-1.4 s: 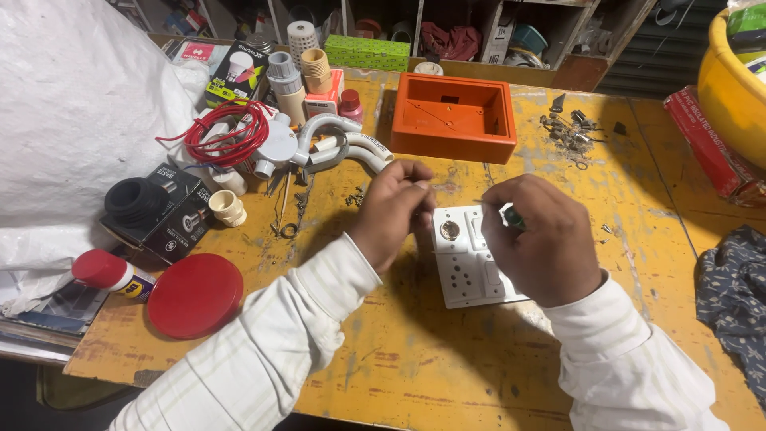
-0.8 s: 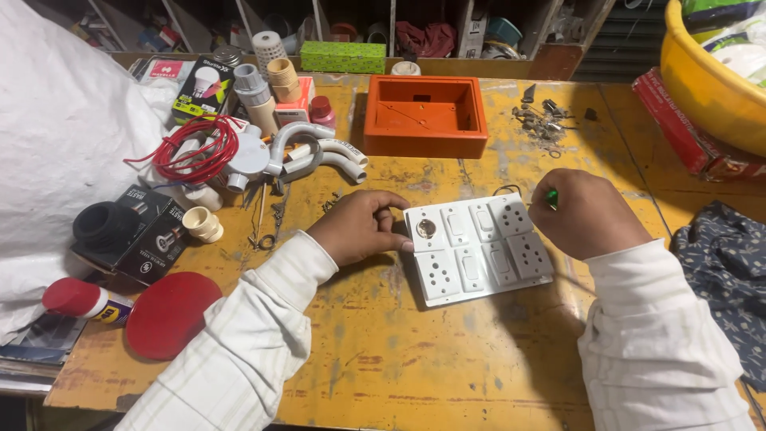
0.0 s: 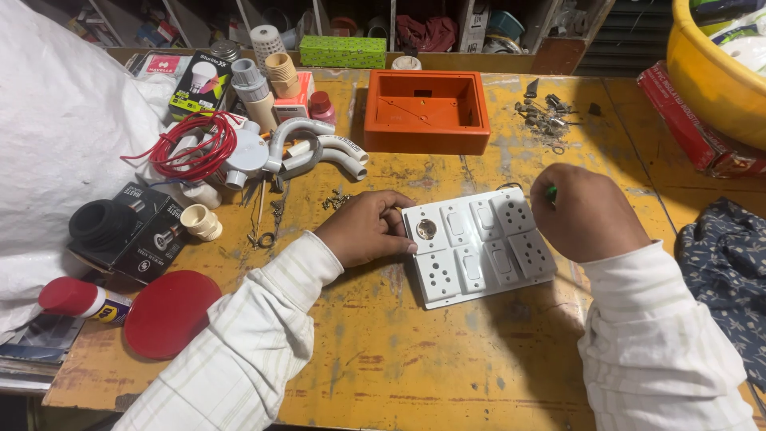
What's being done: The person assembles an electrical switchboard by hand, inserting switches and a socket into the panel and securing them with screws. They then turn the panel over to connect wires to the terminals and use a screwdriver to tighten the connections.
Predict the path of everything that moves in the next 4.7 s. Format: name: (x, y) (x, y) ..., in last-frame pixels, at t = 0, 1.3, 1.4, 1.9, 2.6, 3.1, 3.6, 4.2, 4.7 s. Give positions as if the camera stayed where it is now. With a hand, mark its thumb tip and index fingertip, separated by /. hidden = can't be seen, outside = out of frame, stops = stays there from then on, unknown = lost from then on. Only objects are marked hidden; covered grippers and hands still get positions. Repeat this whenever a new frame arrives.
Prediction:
white switchboard panel: (478, 248) (471, 244) (472, 245) (460, 257) (460, 257) (478, 251) (485, 252) (481, 180) (474, 199)
green-handled screwdriver: (551, 193) (454, 240) (456, 240) (494, 212) (512, 198) (525, 187) (536, 180) (586, 177) (481, 213)
left hand: (410, 251)/(415, 213) (414, 249)/(424, 209) (416, 250)/(425, 210) (410, 206)/(403, 188) (391, 169)/(437, 182) (406, 265)/(432, 227) (419, 263)/(433, 245) (417, 202)/(424, 192) (426, 216)/(436, 211)
right hand: (537, 195)/(538, 193) (441, 249)/(449, 246) (445, 244)/(449, 243) (469, 209)/(476, 206) (440, 230)/(436, 226) (502, 173)/(506, 174) (512, 167)/(519, 171) (551, 156)/(557, 159) (456, 213)/(457, 208)

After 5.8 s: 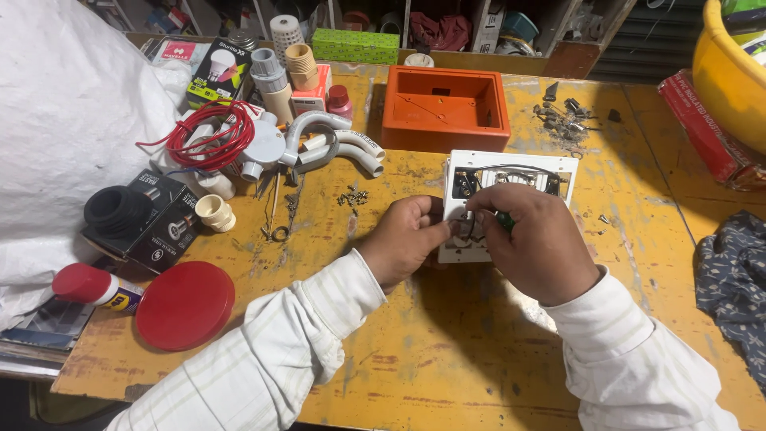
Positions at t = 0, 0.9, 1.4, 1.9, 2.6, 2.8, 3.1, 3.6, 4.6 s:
white switchboard panel: (505, 201) (517, 200) (519, 199) (520, 200) (518, 201) (520, 199) (521, 200) (523, 200) (476, 190)
green-handled screwdriver: (504, 220) (498, 233) (498, 234) (496, 236) (498, 235) (500, 234) (500, 235) (500, 234) hidden
left hand: (455, 225)/(462, 220) (459, 220)/(465, 219) (458, 222)/(464, 216) (460, 223)/(466, 217) (457, 223)/(463, 217) (459, 223)/(464, 219) (458, 223)/(463, 218) (456, 224)/(462, 219) (412, 194)/(398, 170)
right hand: (484, 220)/(474, 207) (491, 233)/(473, 212) (491, 231)/(475, 212) (489, 235)/(473, 214) (490, 240)/(475, 213) (491, 237)/(476, 210) (494, 240)/(477, 212) (497, 238)/(477, 212) (527, 204)/(529, 207)

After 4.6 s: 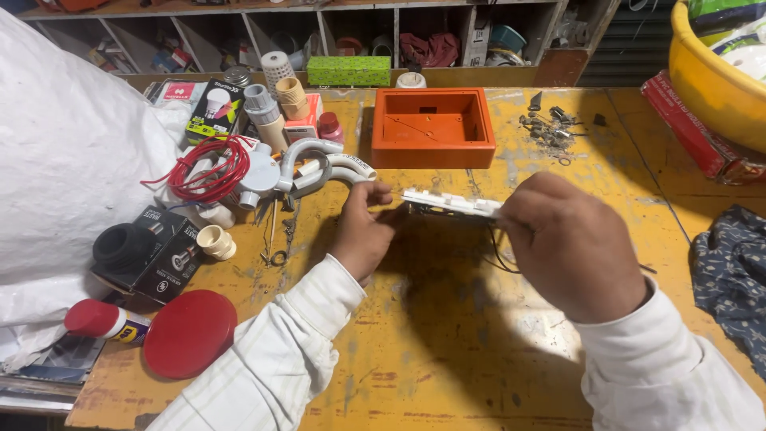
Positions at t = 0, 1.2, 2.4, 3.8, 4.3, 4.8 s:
white switchboard panel: (455, 207) (475, 244) (473, 254) (473, 254) (473, 254) (467, 236)
green-handled screwdriver: hidden (537, 190) (486, 219) (473, 229) (476, 228) (509, 202)
left hand: (403, 212)/(387, 190) (420, 227)/(420, 222) (426, 238)/(422, 227) (424, 240)/(421, 229) (425, 239)/(421, 230) (402, 201)/(416, 200)
right hand: (504, 217)/(506, 220) (550, 180)/(611, 160) (495, 217)/(550, 201) (489, 219)/(522, 219) (490, 217)/(525, 220) (539, 199)/(576, 171)

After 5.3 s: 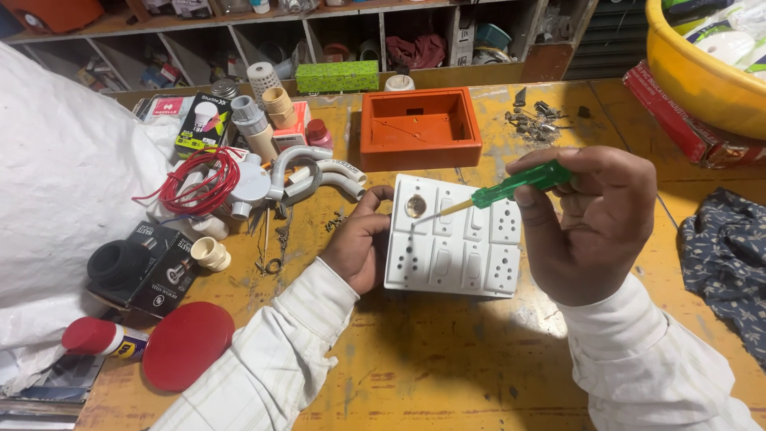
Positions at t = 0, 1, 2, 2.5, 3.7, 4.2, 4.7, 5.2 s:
white switchboard panel: (455, 237) (465, 248) (472, 253) (470, 251) (470, 251) (469, 248) (472, 252) (473, 258)
green-handled screwdriver: (497, 193) (482, 206) (490, 201) (484, 205) (482, 206) (477, 206) (529, 181) (491, 201)
left hand: (392, 221)/(397, 196) (414, 238)/(420, 196) (421, 246)/(429, 206) (417, 249)/(425, 205) (420, 247)/(430, 210) (417, 247)/(427, 207) (412, 238)/(428, 206) (406, 224)/(428, 212)
right hand: (527, 188)/(573, 161) (502, 206)/(538, 179) (505, 194)/(534, 164) (516, 200)/(533, 176) (509, 195)/(544, 179) (498, 197)/(535, 178) (562, 167)/(626, 148) (516, 204)/(583, 186)

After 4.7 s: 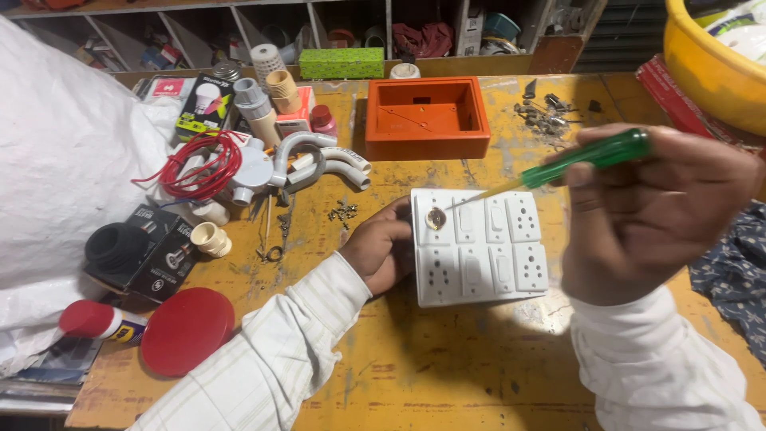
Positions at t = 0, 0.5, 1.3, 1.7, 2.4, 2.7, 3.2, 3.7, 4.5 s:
white switchboard panel: (480, 245) (472, 253) (469, 255) (468, 256) (475, 253) (484, 254) (463, 254) (450, 264) (445, 263)
green-handled screwdriver: (548, 174) (509, 194) (505, 197) (502, 200) (488, 203) (497, 196) (520, 185) (491, 200) (484, 206)
left hand: (419, 230)/(436, 198) (413, 216)/(436, 203) (416, 225)/(438, 206) (416, 225)/(437, 208) (420, 223)/(435, 209) (423, 221)/(437, 209) (393, 186)/(422, 207) (407, 207)/(424, 210) (406, 210)/(421, 210)
right hand: (585, 159)/(657, 140) (534, 197)/(609, 180) (527, 200)/(600, 181) (524, 204)/(595, 179) (511, 208)/(553, 188) (515, 200)/(572, 179) (548, 178)/(609, 159) (508, 201)/(565, 179) (500, 206)/(554, 183)

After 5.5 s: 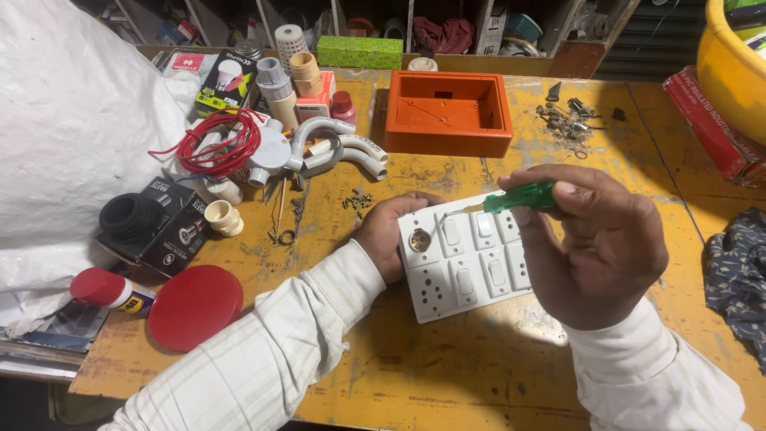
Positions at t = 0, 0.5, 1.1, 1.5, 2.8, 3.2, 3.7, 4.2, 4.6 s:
green-handled screwdriver: (503, 202) (548, 198) (582, 167) (540, 217) (560, 237) stops
left hand: (420, 201)/(437, 204) (422, 200)/(440, 203) (439, 218)/(443, 207) (441, 221)/(443, 212) (369, 178)/(356, 171) (352, 202)/(350, 195) (398, 205)/(393, 198) (450, 227)/(453, 217) (448, 232)/(453, 219)
right hand: (521, 207)/(565, 186) (581, 185)/(648, 179) (609, 150)/(646, 137) (568, 230)/(574, 210) (602, 338)/(601, 382) (665, 300)/(651, 356) (464, 208)/(473, 212) (467, 223)/(469, 222) (469, 229)/(465, 229)

